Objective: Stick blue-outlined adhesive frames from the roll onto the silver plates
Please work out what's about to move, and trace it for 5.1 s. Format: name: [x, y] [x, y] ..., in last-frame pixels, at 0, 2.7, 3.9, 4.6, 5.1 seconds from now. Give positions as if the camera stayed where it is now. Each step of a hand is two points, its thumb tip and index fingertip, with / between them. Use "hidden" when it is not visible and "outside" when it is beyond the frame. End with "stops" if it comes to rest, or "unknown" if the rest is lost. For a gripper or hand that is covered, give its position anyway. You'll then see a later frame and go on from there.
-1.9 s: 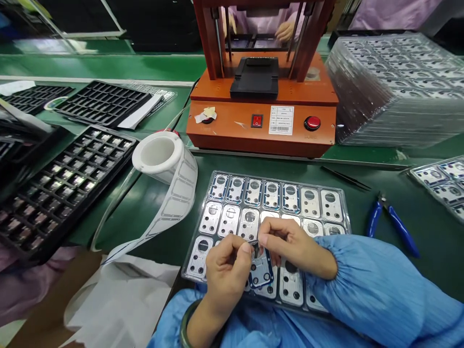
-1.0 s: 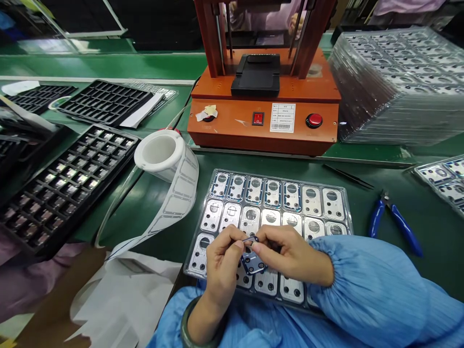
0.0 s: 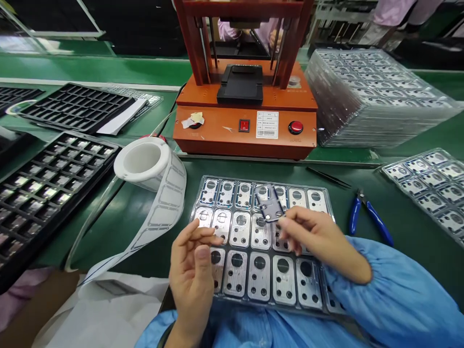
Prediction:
silver plate with holes: [270, 206] [300, 202] stops
white backing strip of the adhesive roll: [154, 220] [154, 220] [127, 274] [118, 284] [124, 294]
blue-outlined adhesive frame: [270, 206] [300, 202] stops
blue-outlined adhesive frame: hidden hidden [70, 327] [78, 322] [84, 319]
left hand: [201, 246]/[195, 222] [289, 297]/[294, 285] [86, 328]/[66, 323] [107, 311]/[109, 306] [92, 326]/[86, 311]
right hand: [278, 221]/[284, 234] [158, 304]/[139, 280] [132, 280]/[140, 279] [118, 302]/[111, 299] [103, 345]/[125, 306]

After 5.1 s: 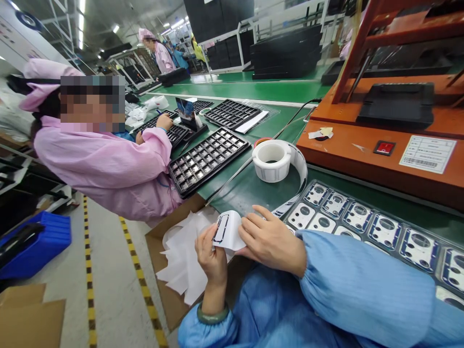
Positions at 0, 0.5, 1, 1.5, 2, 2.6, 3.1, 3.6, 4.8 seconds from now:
white backing strip of the adhesive roll: [232, 231] [245, 240] [241, 239] [247, 245] [241, 227] [267, 194] stops
blue-outlined adhesive frame: [221, 229] [226, 229] [221, 229] [224, 231] [183, 233] [320, 220] [435, 252] outside outside
blue-outlined adhesive frame: hidden [241, 240] [239, 240] [240, 243] [234, 227] hidden hidden hidden hidden
left hand: [218, 237]/[216, 227] [227, 242]/[220, 227] [194, 247]/[202, 225] [222, 229]/[217, 222] [177, 254]/[176, 251] [306, 216]/[307, 206] [409, 239]/[410, 231] outside/[455, 266] outside
right hand: [235, 249]/[242, 237] [236, 224]/[235, 223] [235, 225]/[235, 225] [231, 221]/[236, 230] [230, 204]/[230, 212] [331, 228]/[328, 236] outside outside outside

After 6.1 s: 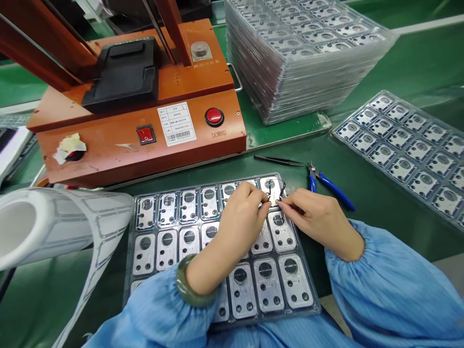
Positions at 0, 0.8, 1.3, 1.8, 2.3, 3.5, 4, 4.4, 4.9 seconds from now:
silver plate with holes: [270, 189] [269, 192] [261, 190] [258, 184] [260, 183] [260, 183] [245, 184] [201, 228] [207, 226]
blue-outlined adhesive frame: [273, 197] [278, 195] [267, 193] [263, 193] [265, 191] [263, 195] [247, 205] [196, 257] [205, 244]
left hand: [266, 202]/[267, 203] [262, 203]/[267, 201] [256, 203]/[259, 204] [253, 201]/[251, 201] [253, 204]/[253, 204] [255, 204]/[250, 204] [238, 218]/[229, 219] [189, 270]/[181, 277] [196, 267]/[189, 260]
right hand: [283, 203]/[285, 212] [283, 201]/[287, 199] [275, 198]/[275, 202] [274, 202]/[273, 204] [275, 203]/[273, 205] [273, 208]/[269, 196] [259, 215]/[255, 191] [205, 289]/[228, 277] [203, 262]/[222, 261]

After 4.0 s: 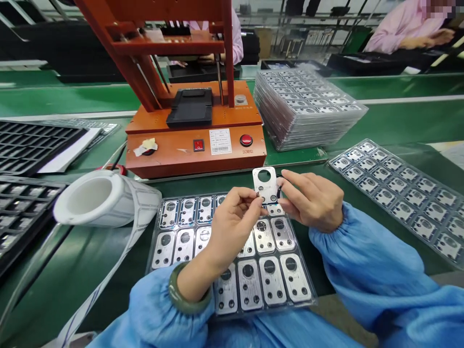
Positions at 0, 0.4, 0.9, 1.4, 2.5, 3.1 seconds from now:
silver plate with holes: [265, 185] [234, 207] [231, 214] [229, 215] [231, 244] [237, 255]
blue-outlined adhesive frame: [269, 194] [237, 217] [233, 223] [228, 215] [230, 243] [236, 254]
left hand: [263, 201]/[257, 201] [230, 229]/[228, 229] [224, 240]/[223, 230] [223, 233]/[204, 211] [221, 230]/[223, 238] [227, 237]/[229, 249]
right hand: [275, 204]/[274, 187] [252, 222]/[254, 238] [233, 233]/[244, 240] [230, 229]/[241, 239] [233, 233]/[241, 243] [231, 231]/[239, 247]

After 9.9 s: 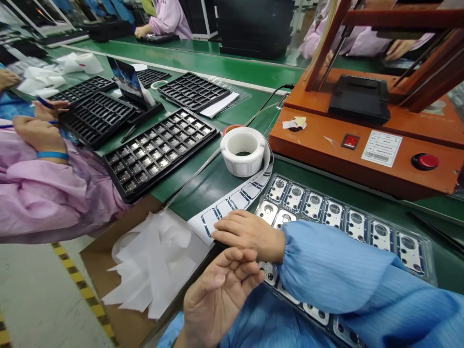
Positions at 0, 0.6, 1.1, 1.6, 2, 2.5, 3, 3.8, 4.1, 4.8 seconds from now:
white backing strip of the adhesive roll: [222, 213] [219, 219] [209, 227] [207, 231] [212, 231] [212, 229] [213, 207] stops
blue-outlined adhesive frame: [210, 221] [215, 222] [212, 226] [193, 235] [210, 232] [214, 232] [221, 246] [267, 236] [272, 234] [280, 216]
left hand: [226, 274]/[240, 251] [204, 251]/[218, 255] [193, 255]/[195, 251] [205, 256]/[204, 253] [221, 250]/[218, 243] [200, 248]/[200, 250] [203, 262]/[212, 259] [262, 250]/[256, 260] [263, 241]/[260, 249] [251, 229]/[243, 225]
right hand: [222, 243]/[213, 237] [226, 233]/[221, 232] [226, 237]/[220, 235] [225, 252]/[217, 239] [224, 248]/[219, 243] [237, 218]/[233, 222] [238, 227]/[233, 228] [282, 243]/[281, 245] [280, 249]/[287, 252] [281, 231]/[283, 234]

